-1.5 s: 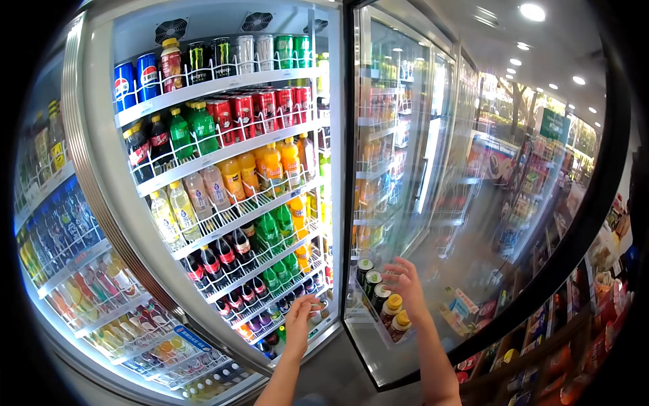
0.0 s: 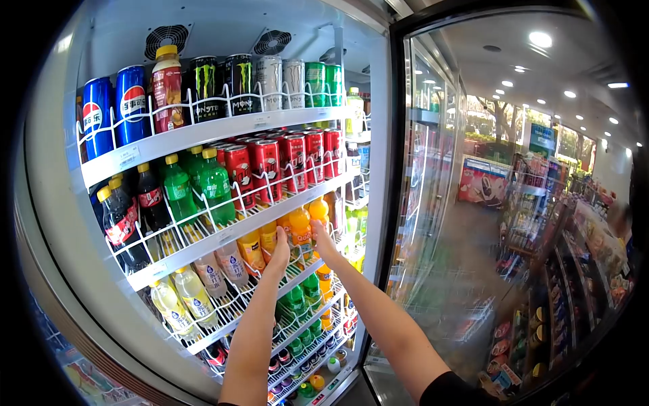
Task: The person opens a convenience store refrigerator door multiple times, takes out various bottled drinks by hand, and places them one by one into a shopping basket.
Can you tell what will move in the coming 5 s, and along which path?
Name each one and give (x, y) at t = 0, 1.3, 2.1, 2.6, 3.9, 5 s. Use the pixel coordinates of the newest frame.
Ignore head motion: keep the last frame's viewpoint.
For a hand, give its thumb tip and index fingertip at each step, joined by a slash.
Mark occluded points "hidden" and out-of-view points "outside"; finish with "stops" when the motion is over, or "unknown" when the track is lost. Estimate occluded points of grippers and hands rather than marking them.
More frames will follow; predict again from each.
orange Qoo bottle with blue and green label: (298, 227) (362, 274) (417, 365) outside hidden hidden
left hand: (281, 229)/(288, 229) (357, 285)/(344, 260) (403, 373)/(389, 350) outside unknown
right hand: (315, 222)/(308, 221) (378, 277)/(373, 260) (417, 375)/(420, 345) outside unknown

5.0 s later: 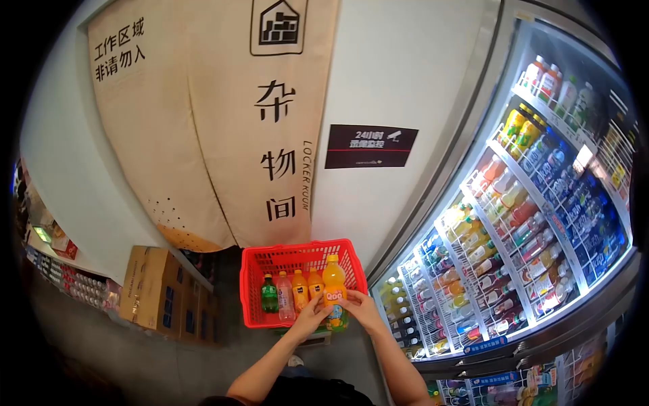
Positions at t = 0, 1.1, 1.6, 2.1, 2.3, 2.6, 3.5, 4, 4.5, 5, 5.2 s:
left hand: (334, 306)/(329, 291) (336, 288)/(329, 288) (334, 305)/(334, 296) (336, 302)/(341, 293) (332, 298)/(338, 292) (312, 287)/(315, 278) (334, 268)/(340, 264) (440, 324)/(445, 323) (481, 374)/(486, 374) (498, 360)/(501, 359) (492, 350)/(496, 350)
right hand: (342, 301)/(345, 292) (333, 293)/(342, 289) (330, 297)/(340, 291) (331, 303)/(336, 294) (332, 293)/(336, 289) (334, 280)/(332, 278) (404, 278)/(391, 269) (492, 348)/(483, 334) outside/(505, 399) (517, 394)/(514, 385) (516, 378)/(510, 370)

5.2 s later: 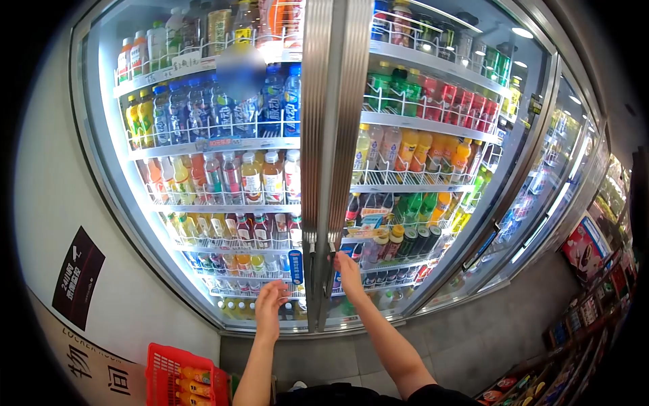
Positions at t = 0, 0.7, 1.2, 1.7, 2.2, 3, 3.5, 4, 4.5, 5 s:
glass refrigerator door: (426, 173) (426, 173) (426, 173) (426, 173) (492, 248) (588, 248) stops
left hand: (274, 290)/(280, 282) (282, 303)/(290, 298) (298, 299)/(306, 296) (307, 329)/(316, 324) (344, 392)/(352, 387) (420, 395)/(428, 389) (445, 307)/(452, 297) (450, 286)/(456, 274) (484, 255)/(488, 248) (495, 234)/(499, 229)
right hand: (342, 254)/(332, 256) (337, 251)/(330, 263) (351, 286)/(343, 300) (368, 318)/(359, 330) (417, 373)/(406, 384) outside (489, 306)/(503, 286) (503, 296)/(525, 279) (516, 262)/(520, 250) (527, 240)/(524, 231)

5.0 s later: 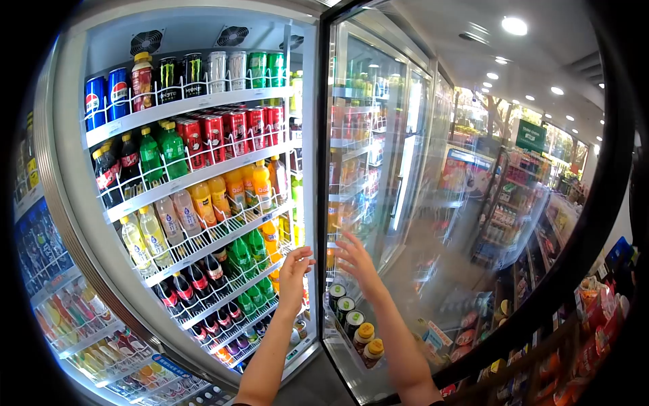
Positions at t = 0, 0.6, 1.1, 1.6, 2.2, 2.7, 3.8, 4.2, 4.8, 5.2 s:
orange Qoo bottle with pale label: (262, 184) (262, 184) (262, 184) (262, 181) (263, 181) (270, 195) (316, 278) (274, 340) (194, 379) (156, 382)
left hand: (306, 260)/(309, 251) (246, 200)/(249, 193) (244, 179)/(249, 179) (247, 176)/(253, 178) (252, 180)/(257, 174) (264, 198)/(263, 186) (304, 289)/(302, 269) (269, 355)/(260, 334) (194, 395)/(185, 379) (159, 398)/(151, 384)
right hand: (349, 245)/(346, 233) (281, 192)/(277, 191) (277, 186)/(275, 185) (270, 176)/(269, 181) (282, 179)/(275, 179) (283, 198)/(281, 189) (315, 292)/(327, 269) (280, 355)/(284, 328) (200, 396)/(192, 367) (162, 397)/(153, 370)

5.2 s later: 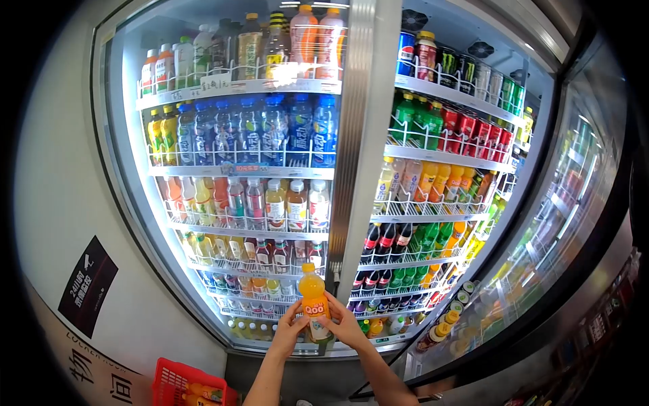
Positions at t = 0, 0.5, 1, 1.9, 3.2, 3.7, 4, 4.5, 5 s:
orange Qoo bottle with pale label: (314, 302) (251, 294) (228, 329) outside outside stops
left hand: (307, 317)/(302, 301) (248, 310)/(241, 294) (230, 345)/(220, 334) outside outside outside outside outside outside
right hand: (319, 319)/(326, 292) (258, 308)/(256, 282) (243, 342)/(230, 316) outside/(174, 403) outside outside outside outside (219, 395)/(212, 394)

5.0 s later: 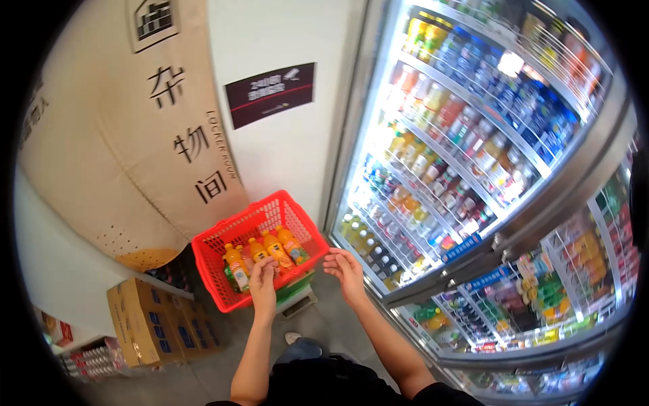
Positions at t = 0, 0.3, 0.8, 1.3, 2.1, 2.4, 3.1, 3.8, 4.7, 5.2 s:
glass refrigerator door: (527, 294) (527, 294) (527, 294) (527, 294) (527, 294) (527, 294) (527, 294) (588, 313) hidden hidden
left hand: (270, 266)/(273, 260) (335, 286)/(338, 278) (452, 299)/(455, 292) (447, 259)/(451, 254) (433, 273)/(439, 274) (422, 265)/(428, 267) (433, 259)/(439, 263) (462, 323)/(468, 324) outside outside
right hand: (339, 256)/(331, 251) (402, 285)/(395, 278) (498, 316)/(495, 309) (512, 277)/(498, 268) (509, 267)/(494, 277) (508, 266)/(495, 274) (507, 267)/(497, 274) (487, 328)/(471, 334) outside outside

